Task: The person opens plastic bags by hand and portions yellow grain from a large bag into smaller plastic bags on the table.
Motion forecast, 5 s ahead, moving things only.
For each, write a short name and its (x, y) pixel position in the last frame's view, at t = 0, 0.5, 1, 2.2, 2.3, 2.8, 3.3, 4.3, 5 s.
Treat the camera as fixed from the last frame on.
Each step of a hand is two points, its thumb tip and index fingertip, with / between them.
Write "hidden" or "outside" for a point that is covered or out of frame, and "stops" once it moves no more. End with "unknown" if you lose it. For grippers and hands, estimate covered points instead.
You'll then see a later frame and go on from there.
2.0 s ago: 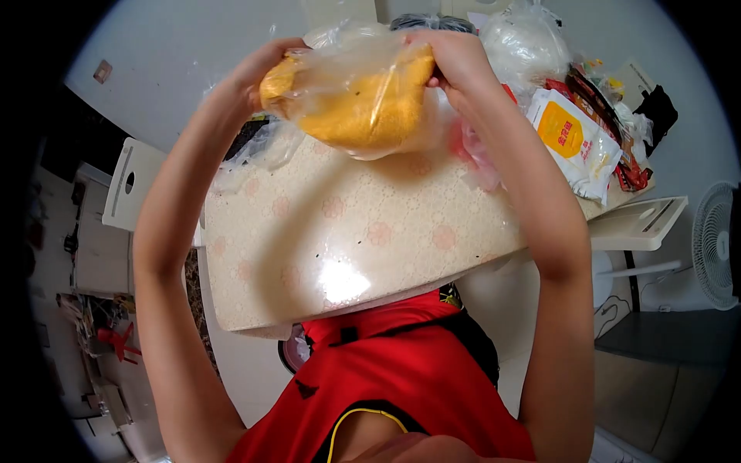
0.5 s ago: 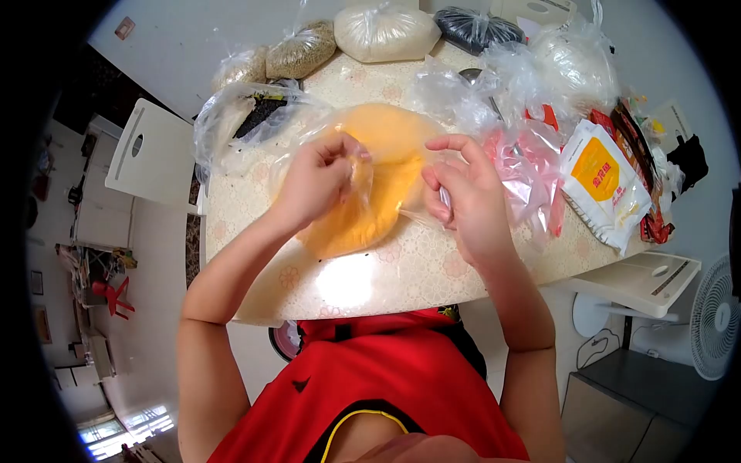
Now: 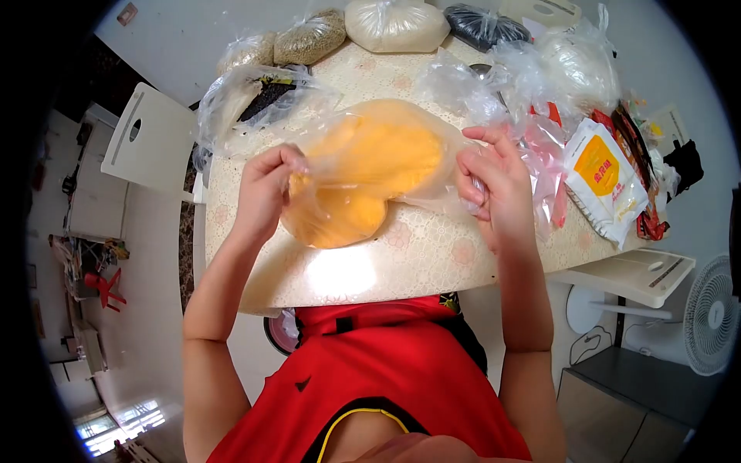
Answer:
large clear plastic bag of yellow grain: (366, 174) (362, 166) (373, 145) (372, 158) (363, 166) (369, 168) (381, 170) (381, 183) (403, 173)
left hand: (297, 166)/(300, 171) (382, 210)/(384, 173) (347, 129)/(368, 124) (351, 169)/(356, 128) (320, 117)/(314, 95) (342, 130)/(329, 112) (383, 111)/(381, 93) (377, 115)/(376, 94) (426, 182)/(384, 115)
right hand: (465, 156)/(464, 136) (448, 190)/(462, 139) (510, 73)/(485, 50) (515, 139)/(483, 100) (506, 139)/(482, 98) (356, 237)/(353, 171) (399, 221)/(417, 192) (432, 181)/(445, 156) (452, 172)/(467, 131)

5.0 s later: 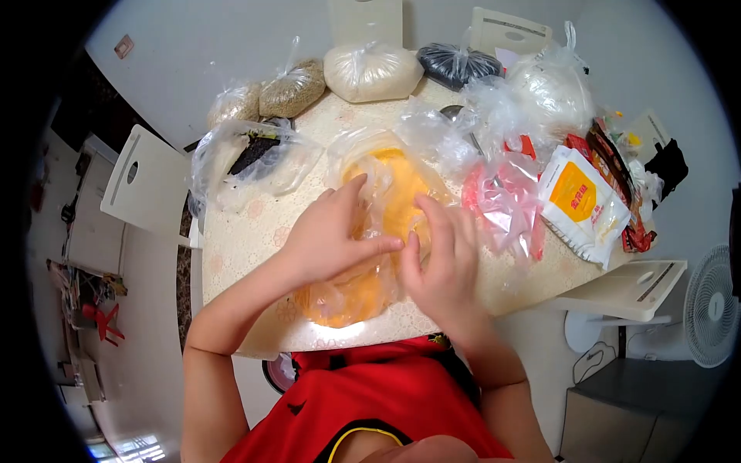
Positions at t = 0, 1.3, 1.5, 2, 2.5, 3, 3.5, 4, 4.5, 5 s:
large clear plastic bag of yellow grain: (373, 231) (388, 191) (390, 189) (388, 195) (396, 199) (401, 200) (403, 204) (411, 205) (405, 206) (397, 208)
left hand: (395, 238)/(356, 174) (350, 130)/(373, 101) (354, 118)/(365, 89) (336, 150)/(346, 135) (421, 190)/(426, 167) (428, 164)/(431, 159) (424, 151)/(426, 150) (422, 150)/(422, 152) (423, 165)/(400, 164) (432, 154)/(429, 151)
right hand: (417, 228)/(424, 190) (463, 201)/(462, 176) (458, 199)/(459, 169) (474, 193)/(480, 160) (476, 198)/(480, 163) (481, 200)/(486, 164) stops

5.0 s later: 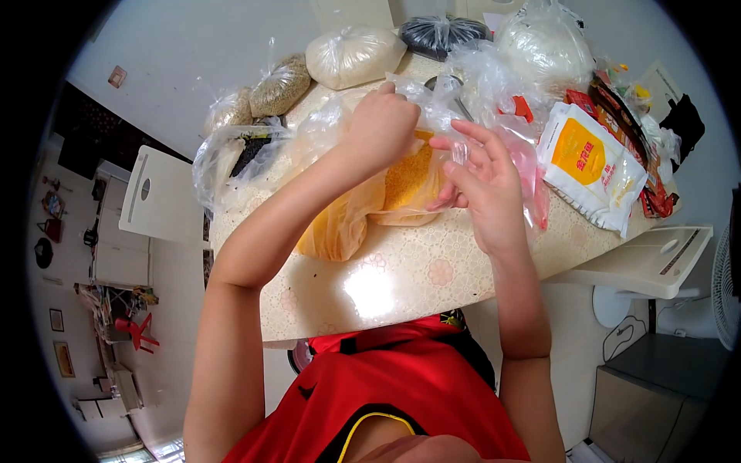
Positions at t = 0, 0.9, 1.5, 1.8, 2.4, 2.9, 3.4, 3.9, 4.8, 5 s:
large clear plastic bag of yellow grain: (370, 188) (364, 190) (369, 191) (365, 192) (365, 194) (368, 187) (367, 187) (366, 187) (354, 184) (349, 183)
left hand: (408, 127)/(404, 124) (389, 119)/(393, 119) (398, 150)/(397, 142) (396, 161)/(394, 150) (385, 156)/(384, 151) (385, 126)/(385, 116) (367, 123)/(383, 121) (365, 158)/(354, 143) (349, 217)/(353, 198) (342, 201)/(346, 188)

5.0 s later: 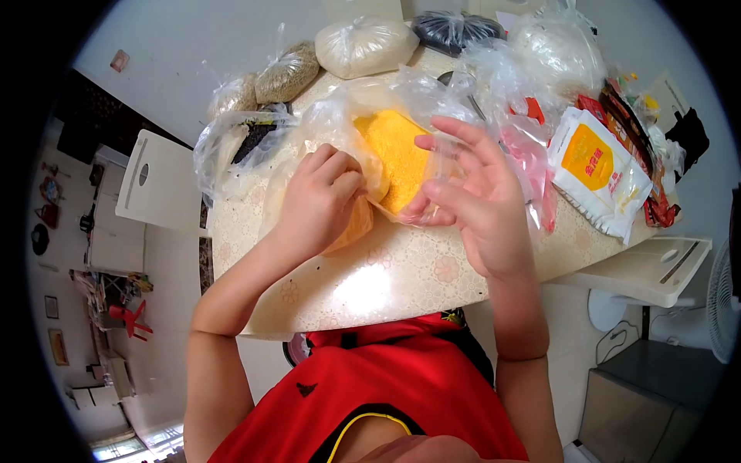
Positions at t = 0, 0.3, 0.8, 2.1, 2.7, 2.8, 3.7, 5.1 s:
large clear plastic bag of yellow grain: (365, 176) (370, 173) (380, 176) (390, 181) (375, 180) (385, 177) (375, 190) (366, 194)
left hand: (354, 193)/(359, 181) (374, 164)/(372, 155) (380, 152)/(373, 145) (381, 145)/(369, 143) (342, 143)/(351, 138) (345, 138)/(355, 133) (350, 145)/(360, 135) (380, 155)/(376, 149)
right hand: (436, 183)/(437, 121) (457, 184)/(453, 129) (461, 208)/(458, 150) (457, 212)/(459, 155) unknown

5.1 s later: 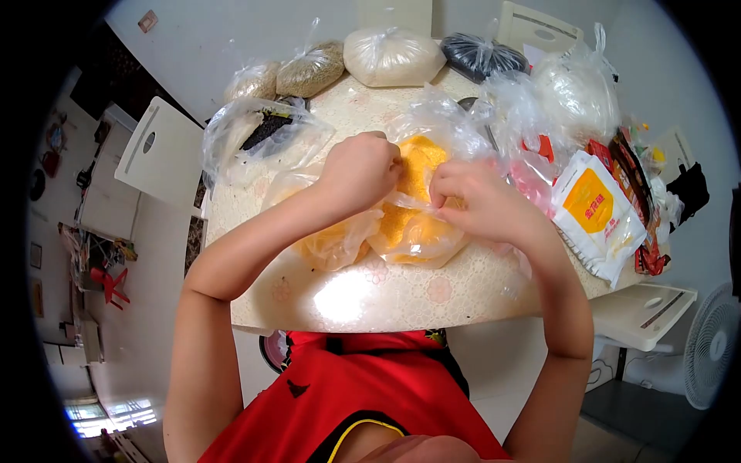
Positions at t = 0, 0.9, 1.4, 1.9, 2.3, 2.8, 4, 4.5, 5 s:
left hand: (395, 170)/(391, 163) (392, 187)/(393, 178) (402, 153)/(397, 148) (403, 157)/(399, 150) (403, 156)/(402, 148) (405, 144)/(403, 144) (359, 148)/(358, 137) (371, 177)/(358, 120) (358, 160)/(364, 149)
right hand: (440, 210)/(443, 202) (452, 161)/(443, 138) (458, 158)/(439, 136) (446, 161)/(435, 152) (445, 154)/(436, 144) (443, 148)/(433, 115) (410, 153)/(409, 117) (382, 122)/(381, 97) (391, 151)/(401, 141)

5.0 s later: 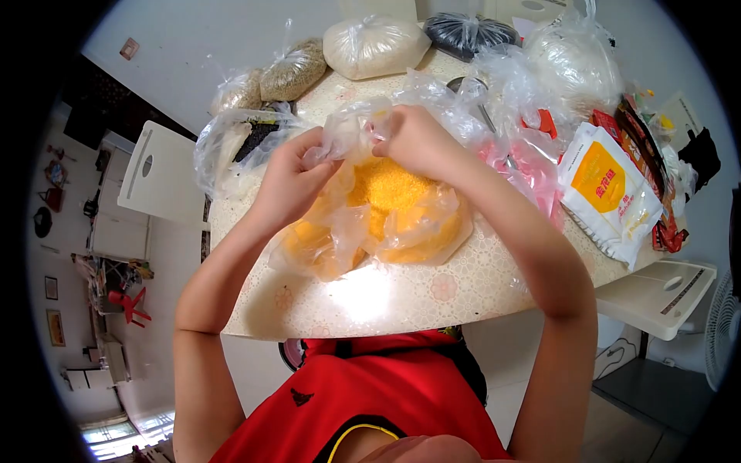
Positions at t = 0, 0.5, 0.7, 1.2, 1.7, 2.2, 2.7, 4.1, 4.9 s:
large clear plastic bag of yellow grain: (370, 203) (371, 203) (372, 201) (362, 196) (358, 194) (359, 187) (366, 178) (364, 182) (377, 191)
left hand: (338, 161)/(344, 149) (329, 163)/(333, 138) (336, 158)/(323, 129) (354, 224)/(356, 215) (348, 191)/(334, 191) (365, 175)/(356, 175) (362, 162)/(360, 168) (388, 156)/(388, 159) (394, 212)/(392, 178)
right hand: (373, 146)/(385, 134) (379, 150)/(386, 128) (372, 146)/(393, 126) (392, 130)/(400, 139) (382, 134)/(379, 138) (382, 135)/(391, 113) (426, 259)/(415, 252) (411, 228)/(409, 197) (431, 251)/(435, 219)

